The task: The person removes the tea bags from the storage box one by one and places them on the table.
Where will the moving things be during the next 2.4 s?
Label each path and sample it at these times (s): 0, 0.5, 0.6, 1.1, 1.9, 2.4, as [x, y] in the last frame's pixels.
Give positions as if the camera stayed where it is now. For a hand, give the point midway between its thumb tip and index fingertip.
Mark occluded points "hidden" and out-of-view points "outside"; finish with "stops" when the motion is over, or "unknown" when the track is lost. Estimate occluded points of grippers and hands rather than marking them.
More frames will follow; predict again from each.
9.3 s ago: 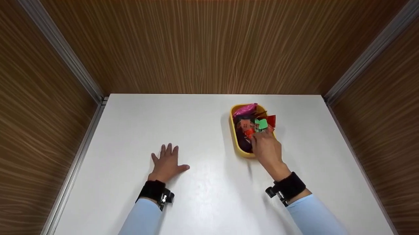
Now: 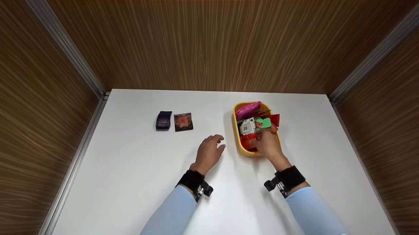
red foil tea packet: [247, 140] [248, 140] [248, 140] [246, 132] [223, 131] [213, 126]
left hand: [228, 141] [235, 138] [238, 137] [240, 132] [223, 133] [212, 129]
right hand: [257, 136] [257, 136] [256, 134] [255, 126] [233, 131] [229, 133]

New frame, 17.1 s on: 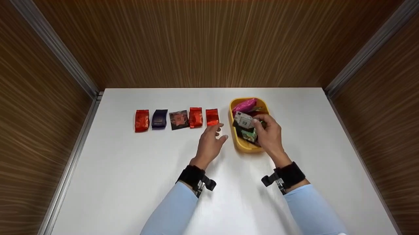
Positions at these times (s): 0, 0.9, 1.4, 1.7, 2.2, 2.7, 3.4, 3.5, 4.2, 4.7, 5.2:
white and black square tea sachet: [244, 121] [211, 143] [181, 144] [160, 145] [148, 145] [141, 144] stops
left hand: [229, 129] [208, 145] [179, 145] [158, 146] [144, 146] [137, 146] [136, 145] [136, 144] [185, 134] [236, 138] [246, 138]
right hand: [256, 119] [220, 142] [219, 146] [220, 149] [221, 151] [222, 151] [223, 151] [224, 151] [244, 132] [263, 129] [259, 132]

